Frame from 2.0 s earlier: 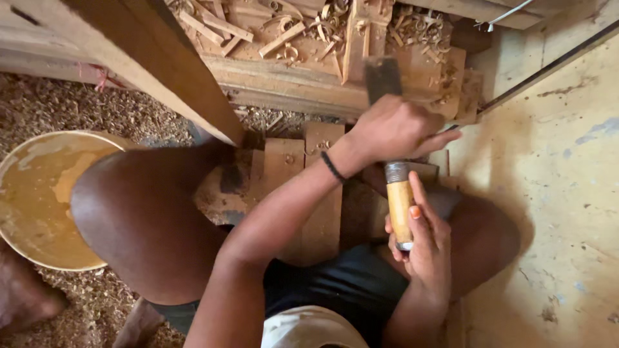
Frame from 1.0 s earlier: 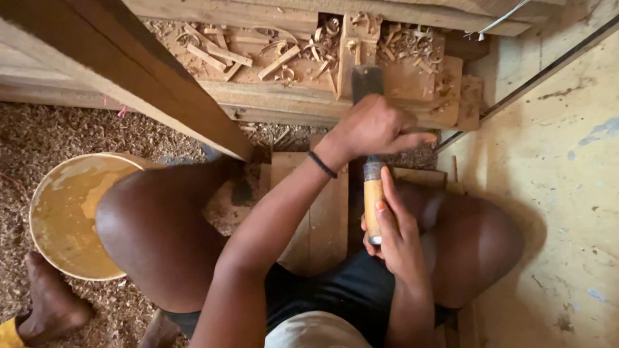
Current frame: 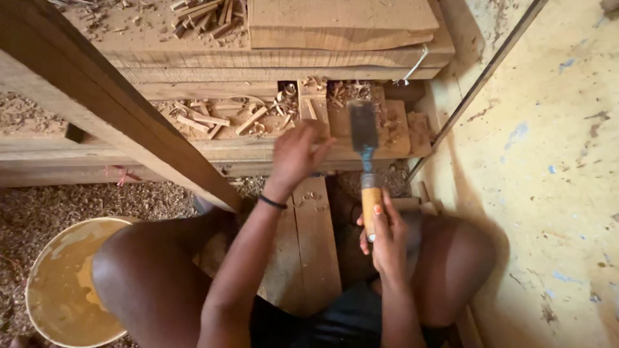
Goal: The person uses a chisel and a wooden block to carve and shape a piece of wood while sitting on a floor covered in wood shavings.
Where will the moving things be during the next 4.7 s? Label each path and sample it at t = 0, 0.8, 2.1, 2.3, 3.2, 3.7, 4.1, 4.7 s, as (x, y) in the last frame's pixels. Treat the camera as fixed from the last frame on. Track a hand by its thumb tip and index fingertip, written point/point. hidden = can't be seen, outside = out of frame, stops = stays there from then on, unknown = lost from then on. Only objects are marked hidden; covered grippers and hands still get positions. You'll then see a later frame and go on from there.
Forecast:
left hand: (336, 139)/(324, 132) (323, 134)/(314, 112) unknown
right hand: (378, 208)/(383, 187) (362, 210)/(358, 208) (357, 210)/(357, 208) (362, 210)/(360, 208) (362, 209)/(362, 208) (360, 211)/(361, 210) (359, 208)/(361, 208) (351, 206)/(356, 204)

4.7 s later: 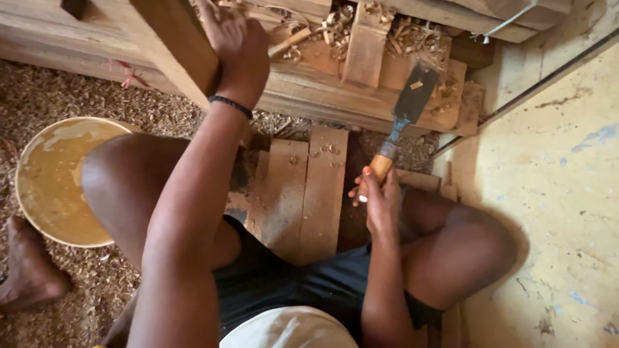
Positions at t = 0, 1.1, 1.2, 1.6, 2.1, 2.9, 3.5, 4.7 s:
small thin wooden strip: (258, 29) (258, 29) (258, 29) (258, 29) (258, 29) (277, 20) hidden (369, 46)
left hand: (246, 33)/(238, 33) (287, 2)/outside outside (282, 35)/(273, 9) (256, 56)/(254, 40) (268, 46)/(261, 30) (329, 66)/(326, 61) (334, 47)/(326, 25)
right hand: (366, 168)/(371, 167) (369, 167)/(373, 167) (370, 168)/(374, 168) (365, 170)/(370, 171) (360, 173)/(367, 171) (355, 171)/(365, 170) (354, 176)/(364, 175) (384, 187)/(377, 175)

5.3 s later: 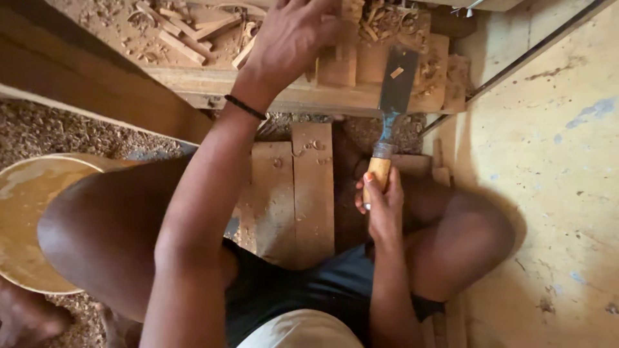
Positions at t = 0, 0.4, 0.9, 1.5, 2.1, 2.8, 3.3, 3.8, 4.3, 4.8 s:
wide chisel with wooden handle: (387, 130) (375, 127) (373, 129) (382, 129) (409, 168) (374, 161) (373, 156) (365, 155) (371, 112) (421, 153)
left hand: (329, 35)/(341, 32) (330, 39)/(315, 41) (325, 32)/(306, 40) (329, 14)/(312, 4) (432, 171)/(432, 127) (427, 161)/(396, 150) (427, 145)/(394, 140) (422, 140)/(394, 136) (425, 105)/(409, 88) (343, 63)/(333, 39)
right hand: (367, 173)/(373, 169) (354, 175)/(359, 172) (351, 177)/(357, 168) (384, 181)/(376, 171) (410, 214)/(428, 186) (400, 215)/(395, 179) (397, 210)/(392, 176) (377, 205)/(384, 172) (392, 156)/(391, 124) (436, 198)/(437, 167)

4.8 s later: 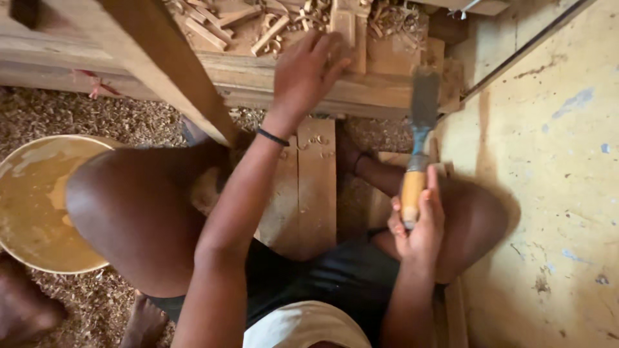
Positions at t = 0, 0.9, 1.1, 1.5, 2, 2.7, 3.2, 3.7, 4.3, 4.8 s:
wide chisel with wooden handle: (419, 150) (400, 168) (399, 163) (387, 158) (381, 154) (376, 149) (371, 136) (376, 112) (395, 148) (393, 149)
left hand: (347, 63)/(338, 42) (344, 58)/(324, 33) (378, 72)/(354, 21) (435, 152)/(415, 138) (423, 142)/(399, 135) (418, 127)/(397, 127) (411, 114)/(393, 110) (418, 90)/(401, 89) (447, 120)/(420, 125) (442, 119)/(418, 124)
right hand: (434, 191)/(434, 164) (413, 217)/(413, 190) (415, 214)/(413, 187) (417, 209)/(406, 179) (412, 204)/(399, 175) (403, 197)/(393, 168) (385, 175)/(388, 148) (399, 156)/(395, 129) (429, 199)/(416, 167) (423, 196)/(413, 166)

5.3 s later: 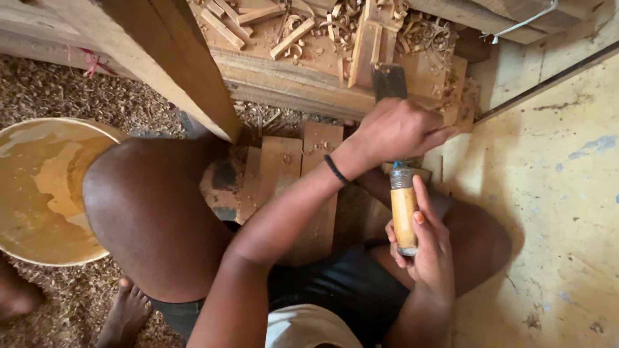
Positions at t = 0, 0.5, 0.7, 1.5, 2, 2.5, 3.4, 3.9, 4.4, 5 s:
wide chisel with wooden handle: (399, 161) (395, 158) (395, 153) (382, 123) (393, 119) (394, 153) (406, 170) (403, 169) (394, 164) (387, 156)
small thin wooden strip: (376, 44) (376, 44) (376, 44) (376, 44) (376, 44) (372, 43) (351, 43) (361, 42) (374, 41) (374, 41)
left hand: (454, 134)/(425, 135) (446, 129)/(425, 125) (445, 127)/(428, 121) (434, 101)/(415, 96) (413, 99)/(408, 88) (372, 73)/(366, 38) (367, 67)/(351, 25) (413, 113)/(398, 53) (442, 174)/(437, 143) (435, 147)/(410, 142)
right hand: (423, 212)/(417, 179) (410, 213)/(413, 178) (405, 206)/(412, 171) (387, 172)/(397, 142) (415, 168)/(410, 135) (397, 197)/(406, 169) (412, 216)/(418, 192) (418, 221)/(416, 192) (415, 219)/(410, 186) (400, 209)/(399, 178)

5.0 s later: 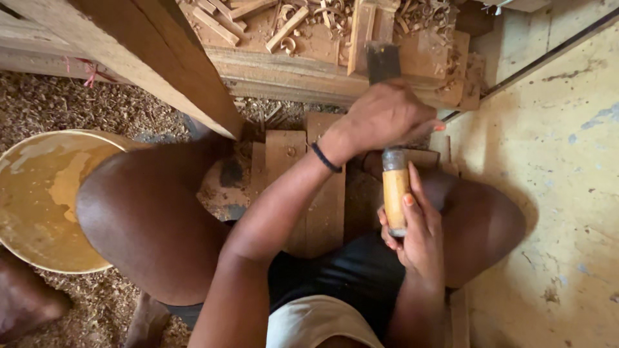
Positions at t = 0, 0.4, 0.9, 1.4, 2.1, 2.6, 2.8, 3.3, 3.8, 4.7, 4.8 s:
wide chisel with wooden handle: (392, 141) (394, 131) (388, 104) (443, 119) (418, 140) (394, 144) (390, 144) (383, 135) (384, 114) (427, 137) (423, 135)
small thin wooden strip: (369, 25) (369, 25) (368, 21) (366, 17) (366, 24) (366, 24) (366, 24) (366, 24) (364, 21) (359, 17) (359, 18)
left hand: (441, 128)/(415, 125) (443, 118)/(426, 113) (438, 83)/(419, 81) (380, 66)/(368, 34) (370, 56)/(339, 13) (449, 148)/(438, 122) (440, 141)/(427, 121) (431, 119)/(410, 114) (434, 94)/(429, 90) (357, 54)/(354, 26) (357, 55)/(357, 30)
right hand: (409, 193)/(406, 162) (408, 185)/(410, 155) (397, 152)/(400, 126) (454, 174)/(452, 141) (436, 199)/(433, 167) (419, 198)/(414, 166) (415, 197)/(408, 165) (401, 189)/(400, 159) (397, 166)/(400, 137) (437, 190)/(438, 161) (433, 191)/(434, 163)

